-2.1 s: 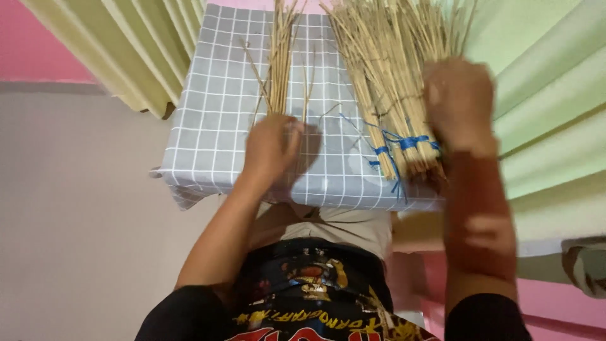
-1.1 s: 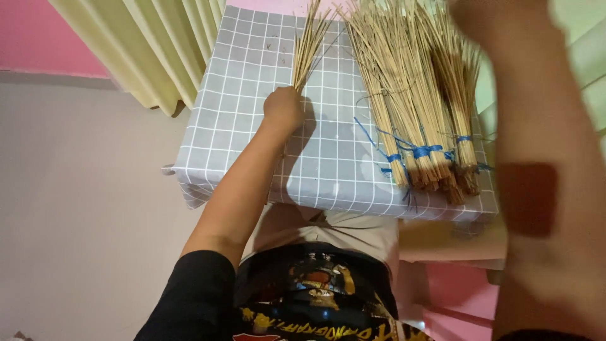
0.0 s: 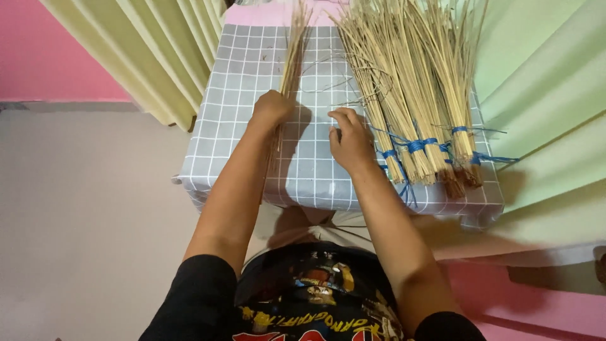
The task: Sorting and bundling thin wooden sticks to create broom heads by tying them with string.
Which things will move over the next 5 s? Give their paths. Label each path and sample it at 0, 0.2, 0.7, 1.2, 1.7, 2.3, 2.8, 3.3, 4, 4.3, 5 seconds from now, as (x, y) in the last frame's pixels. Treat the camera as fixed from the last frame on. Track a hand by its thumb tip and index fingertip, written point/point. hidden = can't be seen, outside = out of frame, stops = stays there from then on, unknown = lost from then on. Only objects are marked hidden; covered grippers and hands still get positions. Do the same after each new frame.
slim bunch of thin wooden sticks: (285, 88) (286, 93) (284, 86) (268, 70) (267, 87) (252, 95) (157, 120) (142, 122) (120, 105) (134, 100) (188, 116)
left hand: (291, 110)/(282, 109) (297, 114)/(286, 113) (285, 110)/(278, 113) (275, 83)/(276, 95) (269, 50)/(258, 69) (237, 46)/(237, 69) (125, 65)/(146, 112) (113, 67)/(123, 110) (133, 94)/(151, 122) (152, 99)/(160, 126) (194, 115)/(228, 130)
right hand: (333, 129)/(329, 117) (334, 130)/(330, 117) (336, 129)/(330, 117) (334, 130)/(329, 119) (335, 126)/(330, 116) (336, 128)/(330, 119) (356, 116)/(348, 108) (358, 115)/(351, 106) (310, 140)/(287, 173) (298, 86)/(273, 105) (277, 148)/(258, 111)

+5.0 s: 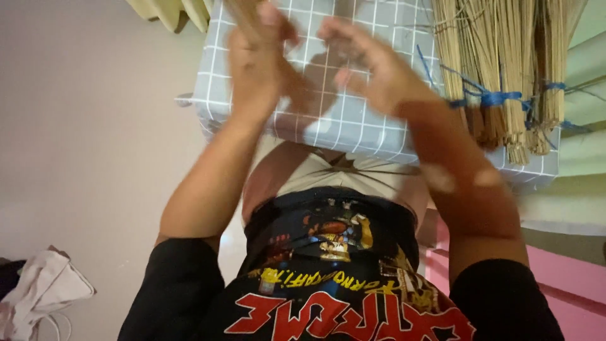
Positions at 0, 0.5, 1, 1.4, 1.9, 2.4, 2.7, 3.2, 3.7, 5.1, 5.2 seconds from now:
slim bunch of thin wooden sticks: (243, 13) (396, 44) (343, 81) (368, 78) (383, 66) (378, 49) (393, 30) (436, 25) (400, 6) (371, 13) outside
left hand: (265, 15)/(292, 46) (433, 76)/(426, 78) (311, 162)/(313, 160) (287, 134)/(277, 138) (282, 137)/(283, 119) (283, 127)/(283, 115) (295, 101)/(276, 71) stops
right hand: (342, 81)/(326, 19) (407, 108)/(406, 51) (435, 140)/(444, 143) (447, 131)/(441, 135) (449, 137)/(447, 140) (431, 128)/(436, 123) (428, 126)/(436, 116) (469, 101)/(480, 103) (427, 86)/(435, 81) (404, 88)/(408, 81) (413, 82)/(420, 78)

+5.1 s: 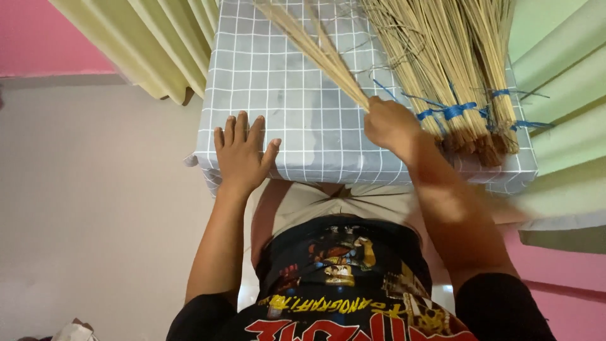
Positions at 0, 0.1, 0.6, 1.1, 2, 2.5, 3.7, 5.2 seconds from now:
slim bunch of thin wooden sticks: (329, 64) (342, 52) (369, 38) outside (214, 44) (225, 71) (249, 58) (206, 79)
left hand: (278, 140)/(261, 121) (277, 140)/(260, 121) (296, 110)/(275, 88) outside/(340, 26) (298, 69)/(299, 107) (289, 87)/(306, 114) (309, 111)/(317, 153) (294, 30)/(261, 56)
right hand: (370, 117)/(375, 111) (377, 111)/(384, 107) (383, 107)/(370, 98) (353, 101)/(374, 60) (331, 143)/(336, 140) (335, 149)/(332, 147) (317, 157)/(307, 165) (422, 144)/(407, 120)

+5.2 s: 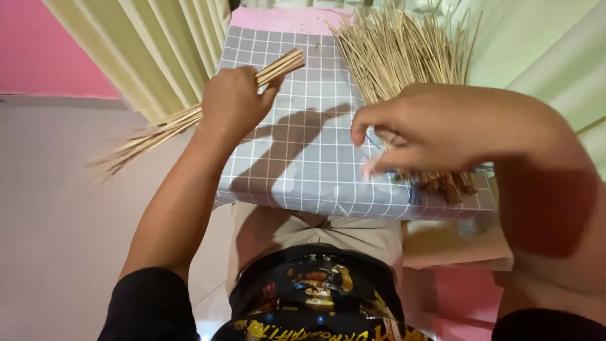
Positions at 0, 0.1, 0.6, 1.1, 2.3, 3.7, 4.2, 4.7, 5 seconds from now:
slim bunch of thin wooden sticks: (201, 112) (209, 107) (236, 119) (222, 101) (225, 104) (218, 75) (244, 119) (219, 118) (207, 119)
white string: (366, 180) (362, 210) (315, 120) (305, 117) (300, 122) (312, 105) (321, 147) (323, 154) (302, 125)
left hand: (280, 78)/(251, 96) (300, 87)/(272, 100) (337, 136)/(306, 126) (290, 72)/(282, 99) (311, 91)/(293, 114) (325, 75)/(295, 109) (328, 131)/(308, 146) (321, 142)/(305, 150) (303, 112)/(285, 127)
right hand: (375, 176)/(366, 157) (368, 191)/(352, 161) (330, 97)/(325, 106) (315, 167)/(309, 171) (303, 168)/(288, 171) (331, 149)/(349, 168) (357, 92)/(356, 96) (333, 156)/(323, 155) (303, 204)/(302, 209)

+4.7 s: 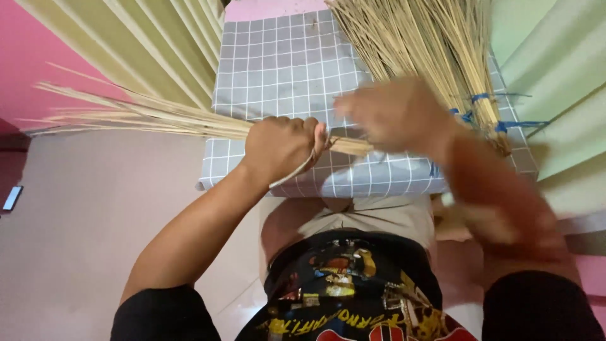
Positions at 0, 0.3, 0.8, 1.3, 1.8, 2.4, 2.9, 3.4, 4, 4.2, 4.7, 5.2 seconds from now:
slim bunch of thin wooden sticks: (213, 124) (201, 127) (213, 126) (207, 139) (218, 131) (283, 82) (336, 83) (333, 97) (320, 120) (320, 122) (322, 126) (323, 128)
white string: (325, 143) (298, 117) (296, 140) (301, 126) (331, 150) (357, 164) (387, 176) (360, 171) (338, 181) (338, 179) (337, 180) (338, 175)
left hand: (319, 131)/(306, 141) (293, 103)/(281, 121) (303, 117)/(289, 132) (296, 112)/(281, 138) (328, 134)/(309, 150) (352, 150)/(339, 135) (402, 165)/(391, 144) (355, 191)/(357, 163) (332, 183)/(338, 173) (331, 178)/(334, 177) (323, 172)/(334, 164) (333, 176)/(337, 168)
right hand: (336, 143)/(326, 144) (313, 196)/(314, 201) (323, 181)/(313, 179) (317, 179)/(306, 174) (346, 155)/(334, 150) (340, 184)/(352, 193) (356, 178)/(362, 194) (362, 176)/(354, 179) (353, 196)/(343, 175) (347, 186)/(342, 160) (347, 167)/(345, 149) (340, 174)/(332, 165)

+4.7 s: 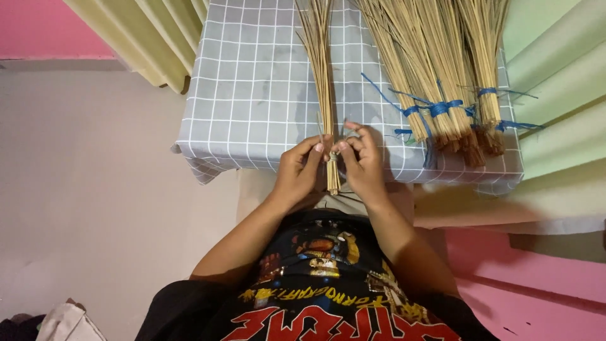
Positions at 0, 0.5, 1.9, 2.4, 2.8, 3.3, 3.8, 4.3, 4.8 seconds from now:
slim bunch of thin wooden sticks: (324, 93) (325, 95) (324, 94) (327, 98) (327, 92) (336, 91) (382, 88) (402, 17) (374, 29)
white string: (332, 155) (334, 150) (328, 161) (328, 159) (334, 151) (348, 159) (413, 176) (369, 103) (351, 110)
left hand: (319, 145)/(332, 138) (329, 150)/(334, 143) (320, 151)/(329, 141) (327, 158)/(335, 151) (309, 152)/(316, 147) (336, 160)/(342, 156) (311, 153)/(317, 150) (307, 152)/(313, 150) (300, 143)/(305, 140)
right hand: (344, 142)/(344, 122) (336, 148)/(329, 139) (334, 155)/(332, 156) (330, 159)/(329, 159) (371, 151)/(370, 150) (368, 151)/(356, 141) (424, 183)/(414, 146) (357, 108)/(366, 89) (338, 108)/(349, 101)

